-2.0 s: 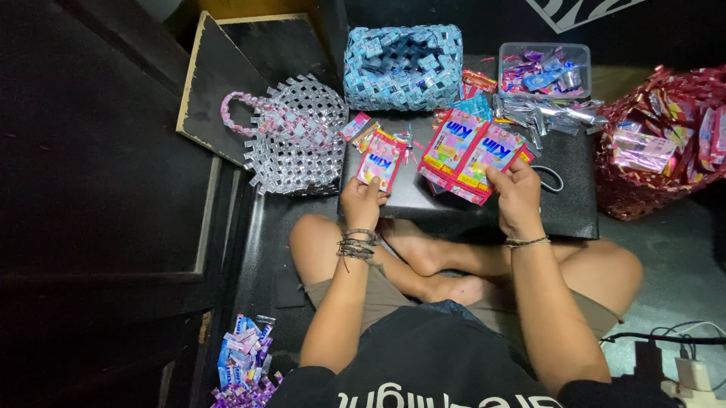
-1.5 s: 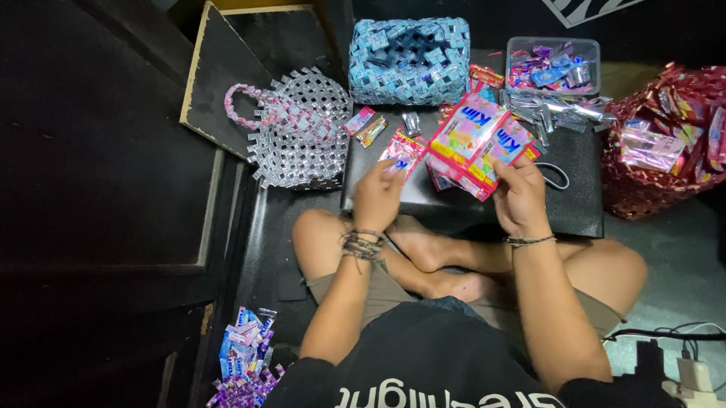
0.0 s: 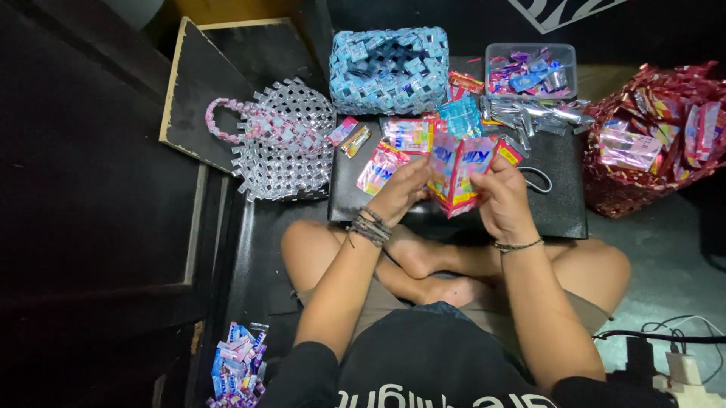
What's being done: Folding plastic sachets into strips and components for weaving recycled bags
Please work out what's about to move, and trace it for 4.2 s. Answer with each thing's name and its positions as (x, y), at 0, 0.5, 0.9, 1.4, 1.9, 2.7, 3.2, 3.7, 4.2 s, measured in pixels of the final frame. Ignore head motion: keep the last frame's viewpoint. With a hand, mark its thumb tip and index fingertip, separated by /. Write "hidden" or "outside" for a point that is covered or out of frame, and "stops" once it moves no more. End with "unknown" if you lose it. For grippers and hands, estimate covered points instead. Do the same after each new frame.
pink Klin sachet: (472, 172) (462, 175) (443, 172) (485, 168) (452, 163) (400, 178) (407, 184) (414, 180) (422, 183)
pink Klin sachet: (442, 168) (427, 170) (412, 170) (393, 160) (367, 160) stops
scissors with black and grey handles: (525, 178) (525, 178) (525, 178) (525, 178) (525, 178) (470, 175) (462, 176) (464, 182) (456, 176)
left hand: (427, 168)/(439, 159) (439, 172)/(428, 174) (405, 158)/(415, 176) (391, 150)/(368, 133) (433, 178)/(431, 179) (392, 172)/(394, 169) (406, 177)/(401, 185) (415, 175)/(404, 185) (403, 162)/(405, 170)
right hand: (474, 175)/(479, 159) (457, 168)/(464, 153) (449, 153)/(445, 153) (493, 160)/(496, 153) (463, 160)/(470, 153) (474, 189)/(480, 177) (483, 199)/(492, 169) (465, 187)/(478, 164) (449, 170)/(470, 157)

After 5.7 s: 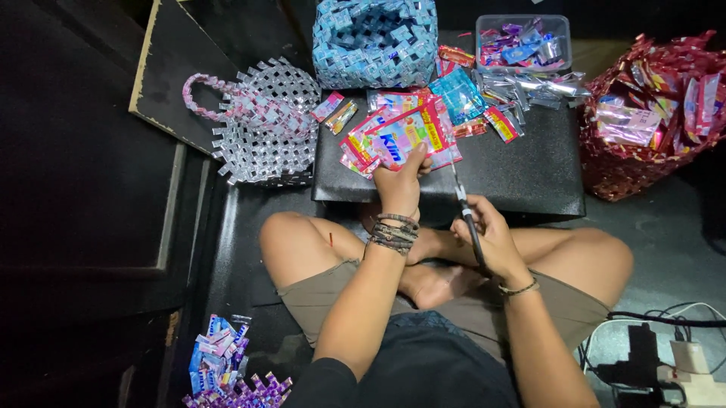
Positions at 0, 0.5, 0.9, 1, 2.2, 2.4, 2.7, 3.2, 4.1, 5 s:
pink Klin sachet: (408, 137) (416, 145) (418, 146) (419, 146) (424, 153) (424, 152) (427, 155) (428, 156) (428, 156) (400, 139)
scissors with black and grey handles: (464, 204) (456, 202) (457, 200) (457, 200) (461, 202) (460, 201) (462, 200) (461, 193) (464, 188) (487, 161)
left hand: (423, 144)/(416, 154) (426, 154)/(419, 163) (431, 158)/(422, 165) (431, 158)/(423, 165) (437, 166)/(428, 172) (435, 158)/(422, 165) (441, 161)/(424, 163) (441, 164)/(426, 165) (446, 164)/(434, 164) (419, 148)/(410, 156)
right hand: (457, 221)/(459, 201) (448, 216)/(449, 199) (449, 215)/(449, 198) (448, 215)/(448, 198) (452, 213)/(451, 198) (451, 214)/(450, 199) (452, 212)/(452, 199) (452, 208)/(452, 196) (452, 198)/(455, 186) (493, 189)/(501, 152)

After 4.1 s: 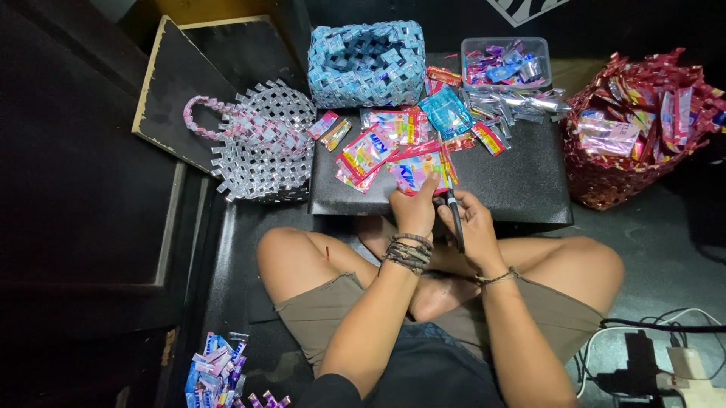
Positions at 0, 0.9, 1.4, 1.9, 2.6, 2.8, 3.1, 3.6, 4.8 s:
pink Klin sachet: (419, 170) (391, 155) (394, 152) (401, 157) (427, 166) (429, 167) (431, 173) (433, 173) (431, 192)
scissors with black and grey handles: (451, 198) (467, 170) (451, 165) stops
left hand: (436, 177)/(424, 178) (410, 163)/(402, 170) (401, 156)/(400, 170) (416, 170)/(412, 172) (402, 165)/(412, 181) (407, 168)/(401, 167) (406, 171)/(407, 174) (401, 172)/(402, 176) (423, 205)/(425, 214)
right hand: (443, 210)/(445, 198) (482, 200)/(488, 165) (448, 180)/(454, 161) (412, 169)/(413, 171) (435, 166)/(435, 175) (435, 167)/(433, 169) (428, 178)/(431, 186) (434, 182)/(441, 185) (452, 202)/(451, 213)

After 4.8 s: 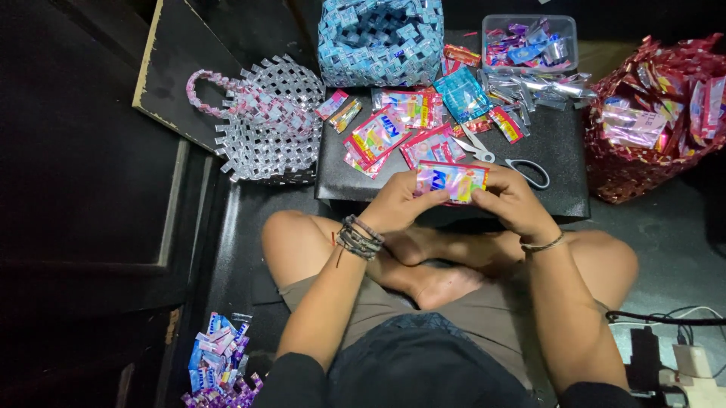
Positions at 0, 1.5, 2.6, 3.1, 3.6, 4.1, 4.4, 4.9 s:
pink Klin sachet: (450, 182) (449, 167) (452, 185) (457, 204) (472, 241) (475, 243) (479, 233) (459, 247)
left hand: (442, 196)/(442, 205) (428, 178)/(429, 186) (443, 172)/(448, 173) (450, 192)/(460, 187) (463, 208)/(453, 219) (459, 207)/(450, 218) (462, 228)/(449, 226) (448, 229)/(441, 228)
right hand: (473, 194)/(470, 206) (471, 179)/(464, 185) (463, 185)/(464, 175) (464, 194)/(460, 192) (470, 217)/(474, 228) (475, 211)/(477, 226) (469, 208)/(475, 217) (463, 236)/(478, 242)

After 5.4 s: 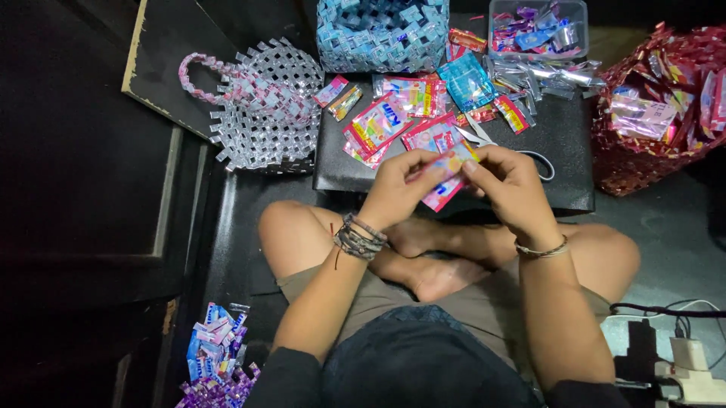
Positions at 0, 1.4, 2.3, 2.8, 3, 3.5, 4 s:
pink Klin sachet: (449, 176) (443, 147) (438, 139) stops
left hand: (446, 174)/(444, 161) (431, 144)/(424, 145) (417, 124)/(426, 118) (431, 128)/(428, 121) (433, 128)/(429, 119) (429, 127)/(426, 121) (427, 128)/(424, 130)
right hand: (463, 165)/(460, 170) (456, 144)/(454, 137) (458, 134)/(448, 121) (454, 132)/(443, 127) (463, 127)/(449, 108) (444, 125)/(444, 125) (445, 124)/(446, 126)

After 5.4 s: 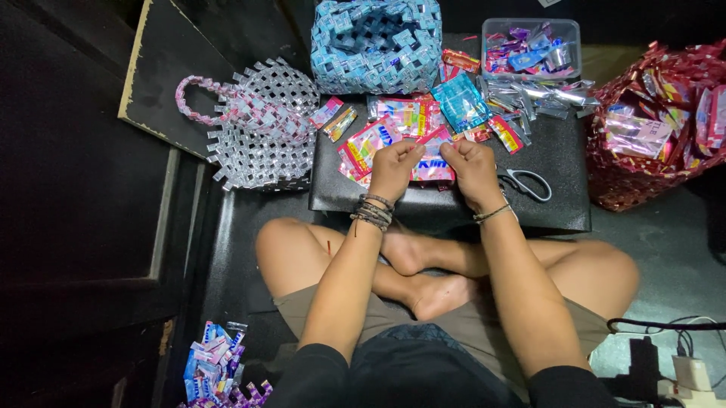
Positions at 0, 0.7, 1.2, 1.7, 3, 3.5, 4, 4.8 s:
right hand: (445, 145)/(447, 159) (440, 151)/(442, 148) (439, 145)/(440, 148) (442, 144)/(438, 143) (438, 163)/(441, 161) (445, 159)/(443, 152) (444, 159)/(440, 148) (436, 156)/(438, 150)

